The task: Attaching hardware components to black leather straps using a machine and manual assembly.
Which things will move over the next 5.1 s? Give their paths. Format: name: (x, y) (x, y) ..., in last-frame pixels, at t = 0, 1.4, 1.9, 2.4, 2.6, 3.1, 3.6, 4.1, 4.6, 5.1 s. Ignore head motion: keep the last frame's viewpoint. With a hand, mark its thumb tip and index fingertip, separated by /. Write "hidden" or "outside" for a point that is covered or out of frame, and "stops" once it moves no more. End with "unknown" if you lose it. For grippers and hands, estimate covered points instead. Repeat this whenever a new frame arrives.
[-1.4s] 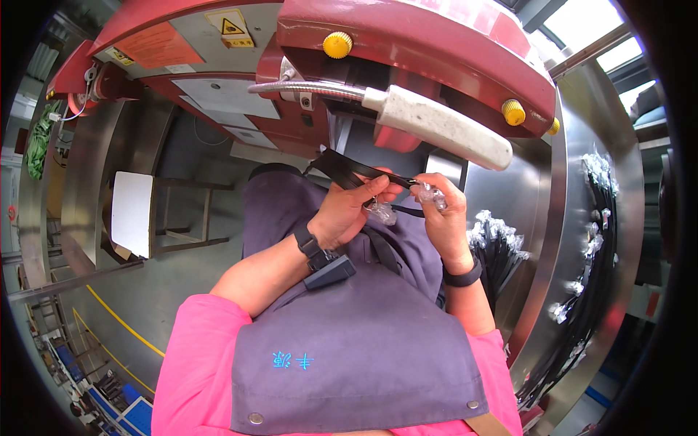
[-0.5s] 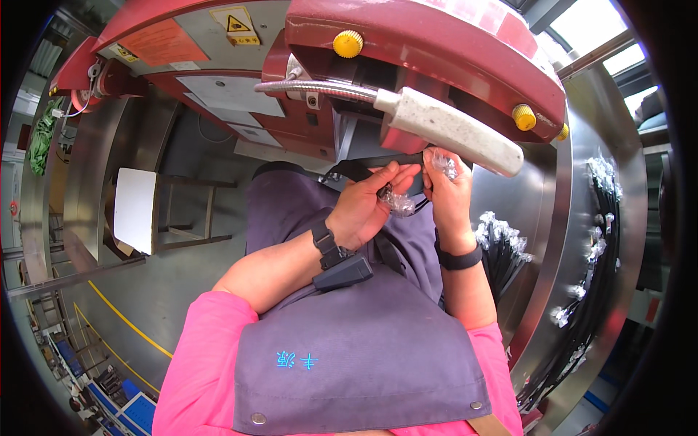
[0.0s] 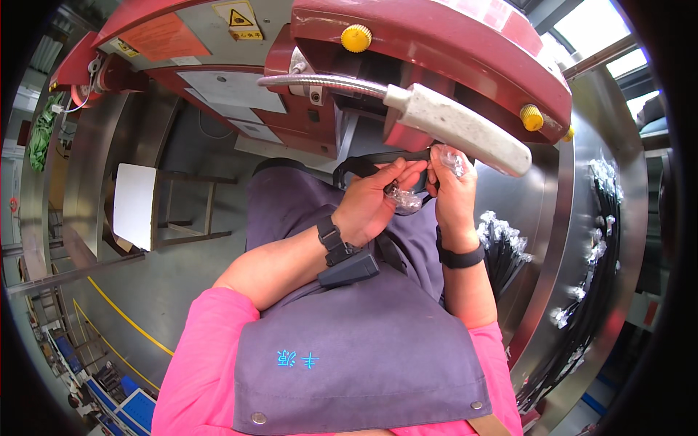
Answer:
bundle of black leather straps with metal clasps: (384, 163) (390, 161) (382, 174) (381, 166) (380, 164) (380, 163) (381, 161) (379, 161) (384, 164) (400, 191)
left hand: (398, 159)/(412, 159) (403, 161)/(416, 163) (396, 179)/(403, 172) (396, 168)/(401, 166) (394, 164)/(401, 163) (390, 162)/(401, 160) (397, 162)/(404, 161) (390, 161)/(400, 159) (403, 166)/(414, 163) (403, 185)/(413, 198)
right hand: (435, 151)/(433, 151) (445, 160)/(441, 155) (434, 202)/(430, 185) (433, 168)/(434, 166) (433, 160)/(432, 159) (430, 153)/(428, 152) (437, 157)/(436, 155) (429, 152)/(427, 153) (446, 167)/(446, 162) (446, 182)/(454, 191)

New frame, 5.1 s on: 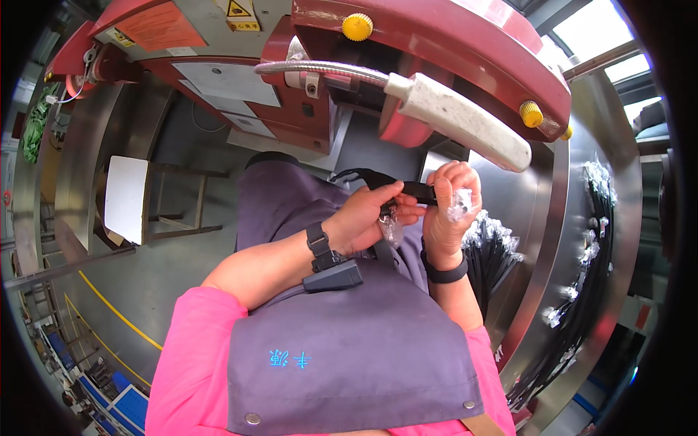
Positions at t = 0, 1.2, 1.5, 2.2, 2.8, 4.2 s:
bundle of black leather straps with metal clasps: (395, 186) (366, 175) (368, 170) (377, 160) stops
left hand: (397, 181)/(407, 194) (380, 161)/(404, 169) (381, 172)/(389, 167) (389, 160)/(402, 158) stops
right hand: (441, 178)/(449, 188) (383, 200)/(386, 195) (410, 188)/(412, 184) (430, 156)/(429, 154) (426, 150)/(425, 148) unknown

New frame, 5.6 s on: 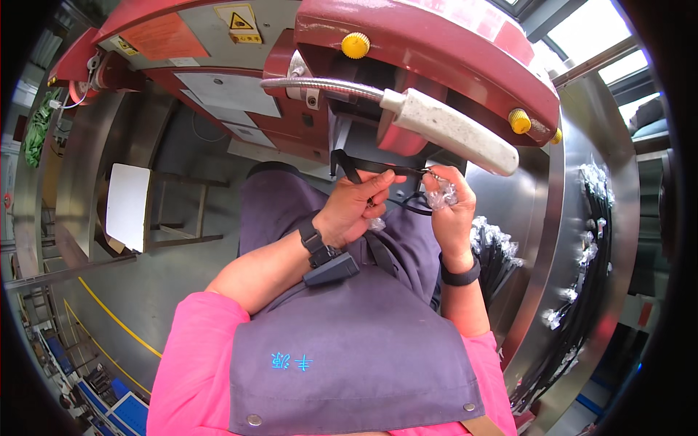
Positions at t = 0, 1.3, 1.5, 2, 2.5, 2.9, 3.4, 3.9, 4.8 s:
bundle of black leather straps with metal clasps: (377, 169) (376, 166) (376, 168) (378, 166) (378, 167) (379, 165) (381, 165) (392, 192) (405, 209)
left hand: (389, 172)/(400, 179) (391, 165)/(404, 169) (389, 168)/(403, 171) (387, 166)/(399, 170) (395, 170)/(407, 174) (388, 166)/(400, 173) (386, 164)/(398, 170) (385, 179)/(382, 190) (372, 169)/(385, 176)
right hand: (425, 178)/(430, 173) (427, 162)/(428, 156) (425, 164)/(426, 158) (422, 161)/(422, 156) (435, 174)/(436, 166) (426, 164)/(425, 161) (426, 160)/(425, 155) (418, 196)/(420, 179) (471, 175)/(459, 180)

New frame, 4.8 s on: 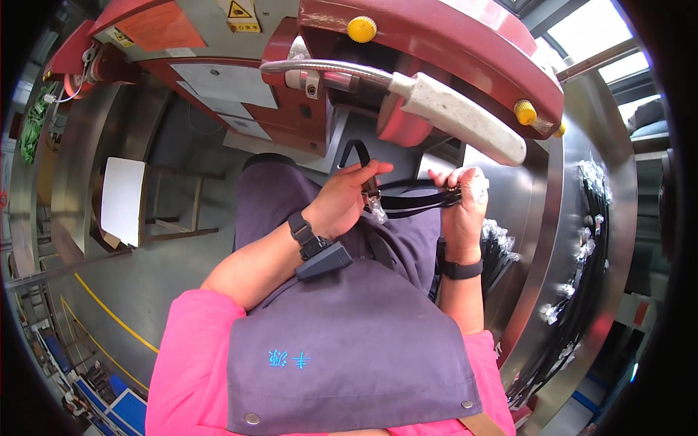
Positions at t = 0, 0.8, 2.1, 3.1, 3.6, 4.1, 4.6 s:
bundle of black leather straps with metal clasps: (404, 201) (381, 169) (379, 156) (377, 154) (388, 168) (380, 165) (383, 158)
left hand: (371, 160)/(384, 168) (381, 170)/(391, 161) (384, 156)/(397, 156) (385, 158)/(396, 156) (386, 162)/(400, 172) (383, 166)/(394, 158) (380, 160)/(392, 158)
right hand: (471, 168)/(458, 173) (417, 178)/(419, 173) (423, 148)/(420, 148) (422, 151)/(421, 149) (423, 172)/(425, 161) (421, 184)/(425, 171) (423, 157)/(423, 156)

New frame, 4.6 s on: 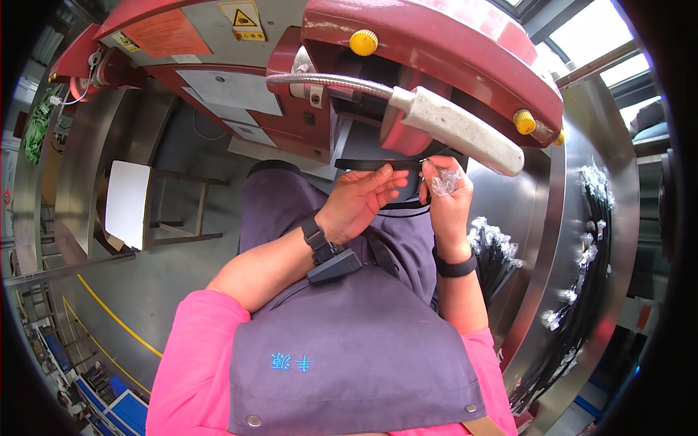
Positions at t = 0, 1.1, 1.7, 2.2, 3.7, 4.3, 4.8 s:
bundle of black leather straps with metal clasps: (386, 167) (382, 164) (381, 163) (389, 176) (372, 216) (351, 178) (360, 174)
left hand: (384, 168)/(396, 167) (388, 167)/(401, 168) (385, 165)/(398, 164) (394, 183)/(405, 170) (304, 262)/(289, 269) (366, 181)/(374, 176) (381, 179)/(386, 171)
right hand: (426, 165)/(426, 165) (430, 163)/(430, 160) (426, 159)/(428, 155) (438, 183)/(439, 175) (491, 182)/(486, 184) (386, 201)/(389, 192) (412, 188)/(417, 181)

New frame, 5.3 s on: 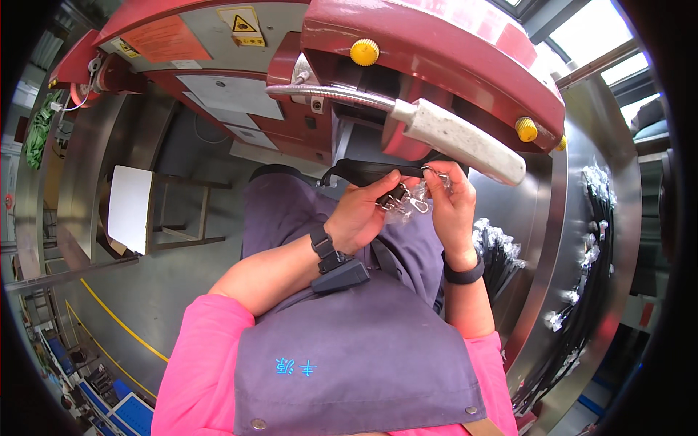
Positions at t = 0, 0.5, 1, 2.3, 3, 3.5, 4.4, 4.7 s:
right hand: (428, 174)/(429, 167) (428, 168)/(426, 159) (425, 163)/(427, 157) (427, 165)/(429, 157) (421, 214)/(422, 196) (427, 179)/(429, 171) (425, 161)/(427, 156) (437, 169)/(436, 161)

